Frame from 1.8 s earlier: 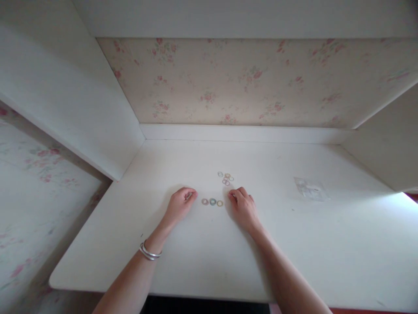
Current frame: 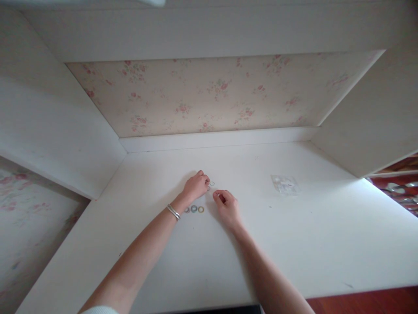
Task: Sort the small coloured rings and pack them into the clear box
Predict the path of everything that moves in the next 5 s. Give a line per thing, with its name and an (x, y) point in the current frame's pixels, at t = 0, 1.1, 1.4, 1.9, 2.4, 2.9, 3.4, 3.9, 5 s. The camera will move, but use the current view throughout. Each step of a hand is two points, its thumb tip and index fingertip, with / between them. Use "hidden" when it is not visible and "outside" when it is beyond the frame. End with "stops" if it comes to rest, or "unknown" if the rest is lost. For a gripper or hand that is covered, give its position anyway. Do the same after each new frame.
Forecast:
small pink ring: (208, 186) (205, 183) (205, 207) (206, 207) (206, 194) (186, 209) (185, 210) hidden hidden
left hand: (209, 182)/(210, 183) (204, 180)/(205, 180) (207, 190)/(209, 190) (206, 205)/(205, 205) (205, 195)/(205, 198) (187, 207)/(187, 210) (183, 202)/(185, 202) (172, 198)/(174, 198) (171, 199)/(174, 199)
right hand: (216, 194)/(213, 195) (215, 195)/(212, 196) (222, 191)/(219, 192) (219, 191)/(217, 192) (219, 192)/(216, 193) (216, 194)/(214, 195) (216, 195)/(213, 195) (213, 191)/(212, 192) (206, 198)/(205, 201)

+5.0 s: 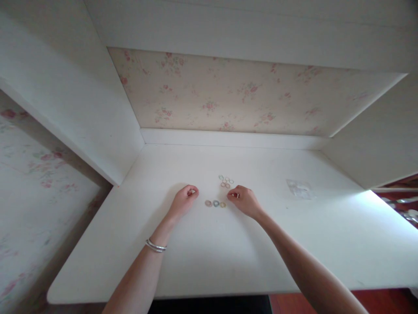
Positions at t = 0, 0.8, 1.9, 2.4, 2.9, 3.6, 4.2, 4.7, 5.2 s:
small yellow ring: (227, 180) (227, 180) (227, 178) (226, 198) (226, 204) (225, 205) hidden hidden hidden
small pink ring: hidden hidden hidden (224, 181) (224, 181) (224, 181) (224, 181) (224, 183) (208, 202)
left hand: (198, 192)/(199, 192) (198, 192)/(198, 192) (228, 180)/(228, 180) (227, 198)/(226, 201) (226, 202)/(228, 205) (199, 195)/(198, 196) stops
right hand: (230, 194)/(228, 197) (236, 198)/(232, 200) (241, 198)/(236, 200) (240, 199)/(235, 200) (240, 199)/(235, 200) (237, 199)/(233, 201) (225, 182)/(223, 185) (226, 182)/(224, 184) (214, 203)/(210, 206)

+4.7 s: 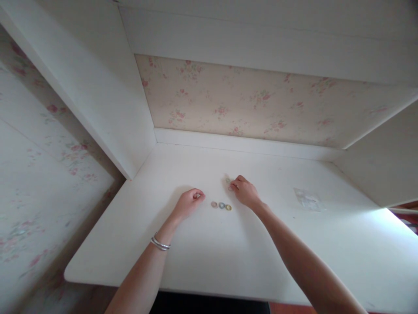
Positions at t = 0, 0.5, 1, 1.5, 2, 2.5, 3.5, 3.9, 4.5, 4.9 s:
small pink ring: (231, 186) (215, 203) (215, 204) hidden hidden hidden hidden hidden hidden hidden
small pink ring: (234, 189) (234, 189) (234, 189) (236, 191) (236, 194) (227, 204) hidden hidden hidden hidden
small purple ring: (230, 188) (230, 188) (230, 188) (230, 188) (230, 188) (230, 188) (230, 188) (231, 188) (228, 188) (224, 204)
left hand: (204, 196)/(204, 197) (205, 196)/(205, 198) (205, 195)/(205, 198) (206, 196)/(206, 198) (216, 206)/(218, 203) (215, 206)/(217, 204) (216, 198)/(217, 199) (234, 191)/(234, 190) (231, 188)/(231, 191) (225, 204)/(226, 205)
right hand: (233, 185)/(230, 187) (220, 205)/(216, 207) (233, 196)/(229, 196) (238, 192)/(235, 194) (240, 195)/(237, 196) (231, 205)/(226, 204) (255, 193)/(250, 193) stops

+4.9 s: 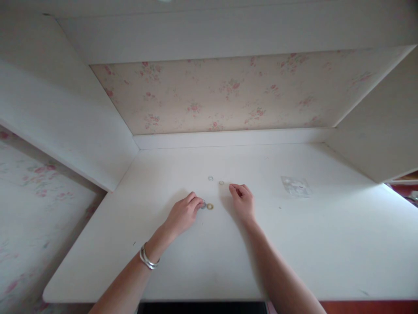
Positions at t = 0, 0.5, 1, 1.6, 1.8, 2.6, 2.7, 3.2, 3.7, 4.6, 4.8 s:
small green ring: (221, 182) (221, 182) (221, 182) (225, 187) (223, 188) (217, 207) stops
small green ring: (210, 178) (210, 178) (210, 178) (210, 178) (210, 178) (210, 178) (210, 178) (211, 178) (210, 180) (217, 208) (218, 209)
left hand: (201, 205)/(204, 205) (199, 205)/(201, 205) (181, 197)/(182, 198) (183, 198)/(185, 198) (183, 198)/(184, 199) (184, 198)/(185, 198) (185, 197)/(186, 198) (212, 181)/(212, 180) (211, 181)/(211, 183) (217, 208)/(219, 210) (218, 208)/(220, 211)
right hand: (233, 186)/(229, 187) (231, 187)/(228, 187) (221, 192)/(219, 189) (224, 190)/(222, 191) (223, 193)/(221, 194) (222, 202)/(219, 203) (225, 195)/(223, 196) (231, 187)/(228, 188) stops

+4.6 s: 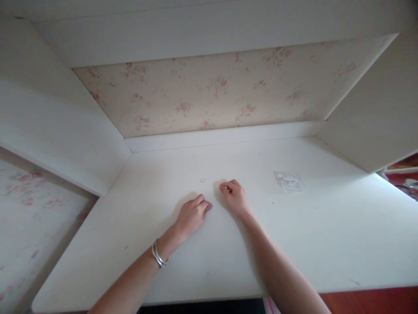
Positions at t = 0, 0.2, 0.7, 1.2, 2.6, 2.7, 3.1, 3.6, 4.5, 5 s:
clear compartment box: (288, 181) (288, 181) (288, 181) (288, 181) (288, 181) (288, 181) (288, 181) (288, 181) (288, 182) (249, 182)
clear box lid: (288, 179) (288, 179) (288, 179) (288, 179) (288, 179) (288, 179) (288, 179) (288, 179) (287, 180) (248, 180)
small green ring: (202, 180) (202, 180) (202, 180) (203, 180) (211, 205) stops
left hand: (209, 207)/(211, 209) (210, 207)/(212, 210) (174, 194)/(175, 194) (172, 197)/(176, 199) (174, 200)/(178, 201) (174, 200)/(178, 201) (175, 200)/(178, 200) (174, 200)/(178, 201) (173, 200)/(177, 201) (176, 204)/(177, 194)
right hand: (222, 186)/(219, 188) (222, 186)/(220, 188) (221, 188)/(218, 190) (203, 181)/(202, 186) (210, 205)/(210, 207) (216, 203)/(215, 203) (232, 200)/(232, 201) (231, 202)/(230, 202) (276, 182)/(291, 173) (241, 185)/(250, 175)

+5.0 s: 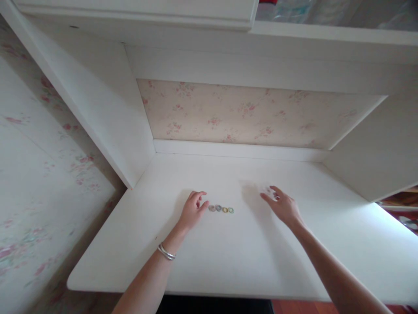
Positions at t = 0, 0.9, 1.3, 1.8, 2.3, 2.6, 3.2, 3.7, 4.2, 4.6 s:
clear compartment box: (268, 194) (209, 202) (210, 201) (211, 190) (216, 189) (217, 190) (218, 189) (218, 189) (218, 189) hidden
clear box lid: (268, 192) (212, 201) (228, 196) (262, 204) stops
small pink ring: hidden hidden hidden hidden hidden hidden (213, 207) (210, 207) (211, 207) (216, 185)
left hand: (208, 202)/(207, 195) (215, 212)/(211, 192) (216, 213)/(210, 190) (217, 199)/(211, 179) (221, 196)/(216, 178) (219, 198)/(216, 182) (207, 200)/(208, 199) (205, 204)/(207, 205) stops
right hand: (264, 194)/(270, 187) (216, 210)/(214, 200) (237, 199)/(232, 196) (272, 205)/(267, 210) (276, 209)/(273, 213) (276, 209)/(274, 212) (242, 213)/(238, 214) (212, 207)/(212, 210) (214, 205)/(212, 207) (217, 185)/(216, 187)

